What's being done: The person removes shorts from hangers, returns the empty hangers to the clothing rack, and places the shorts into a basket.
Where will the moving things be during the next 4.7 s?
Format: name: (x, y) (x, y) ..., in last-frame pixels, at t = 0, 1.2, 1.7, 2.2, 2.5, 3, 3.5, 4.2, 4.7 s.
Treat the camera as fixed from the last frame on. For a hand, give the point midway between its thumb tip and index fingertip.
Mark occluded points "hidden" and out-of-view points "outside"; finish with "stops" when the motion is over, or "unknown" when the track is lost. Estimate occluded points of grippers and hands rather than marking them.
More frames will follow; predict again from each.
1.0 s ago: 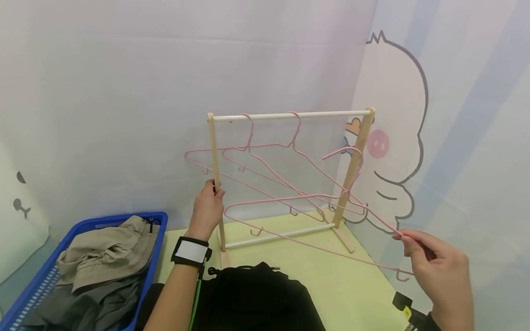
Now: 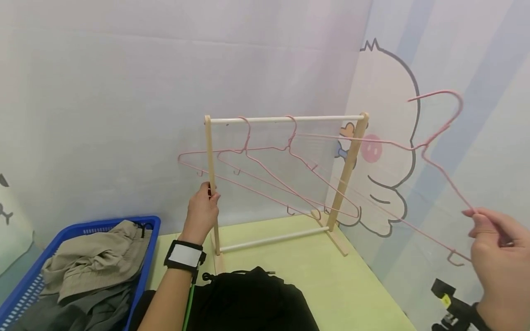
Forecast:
pink wire hanger: (414, 177) (338, 168) (336, 171) (335, 171) (335, 171) (335, 171) (330, 170) stops
left hand: (221, 190) (222, 191) (222, 190) (222, 190) (222, 190) (222, 190) (216, 197) (218, 239) (154, 240)
right hand: (477, 206) (382, 174) (375, 177) (373, 179) (377, 183) (389, 185) (380, 183) (322, 217) (283, 231)

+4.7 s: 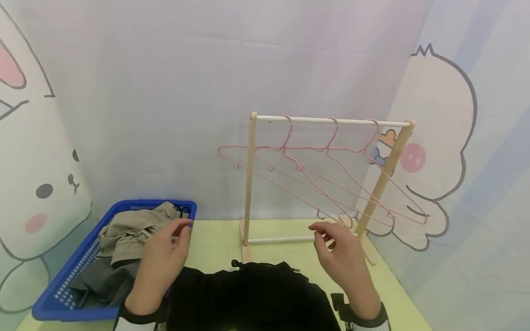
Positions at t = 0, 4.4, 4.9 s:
black shorts: (251, 300) (232, 275) hidden
left hand: (196, 224) (54, 291) unknown
right hand: (316, 231) (258, 233) unknown

